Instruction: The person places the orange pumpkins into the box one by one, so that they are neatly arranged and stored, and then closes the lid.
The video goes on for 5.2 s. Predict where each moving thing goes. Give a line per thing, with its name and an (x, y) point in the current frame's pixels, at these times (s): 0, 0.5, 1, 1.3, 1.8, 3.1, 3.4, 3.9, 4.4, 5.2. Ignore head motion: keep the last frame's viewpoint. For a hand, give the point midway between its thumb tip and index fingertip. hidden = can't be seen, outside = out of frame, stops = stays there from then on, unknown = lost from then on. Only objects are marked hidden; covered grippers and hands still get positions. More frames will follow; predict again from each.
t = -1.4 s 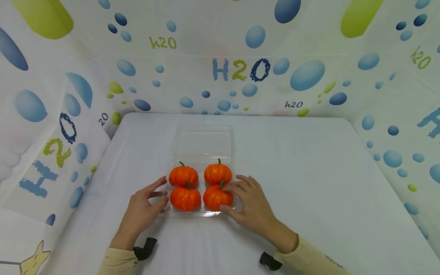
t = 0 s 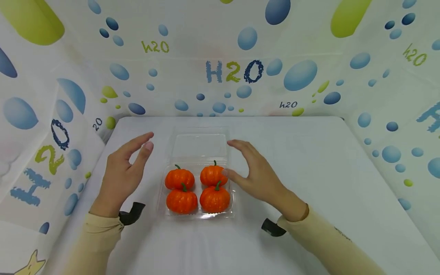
clear plastic box with hinged lid: (198, 174) (198, 174) (198, 174) (198, 174) (198, 174) (194, 172) (195, 184) (195, 187) stops
left hand: (147, 139) (141, 106) (130, 115) (133, 127) unknown
right hand: (220, 157) (233, 117) (243, 117) (244, 129) (240, 134) (235, 135) (230, 161) (229, 179) (229, 195) (227, 203)

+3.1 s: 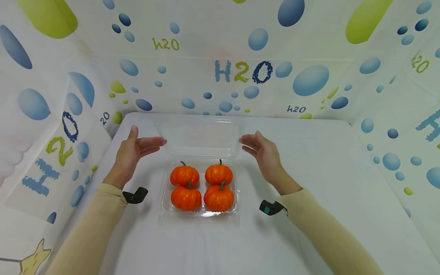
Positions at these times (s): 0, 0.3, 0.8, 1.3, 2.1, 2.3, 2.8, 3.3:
clear plastic box with hinged lid: (201, 170) (201, 182) (200, 185) stops
left hand: (146, 134) (150, 155) (153, 185) (155, 209) (154, 213) stops
right hand: (243, 135) (237, 160) (236, 178) (235, 194) (233, 202) stops

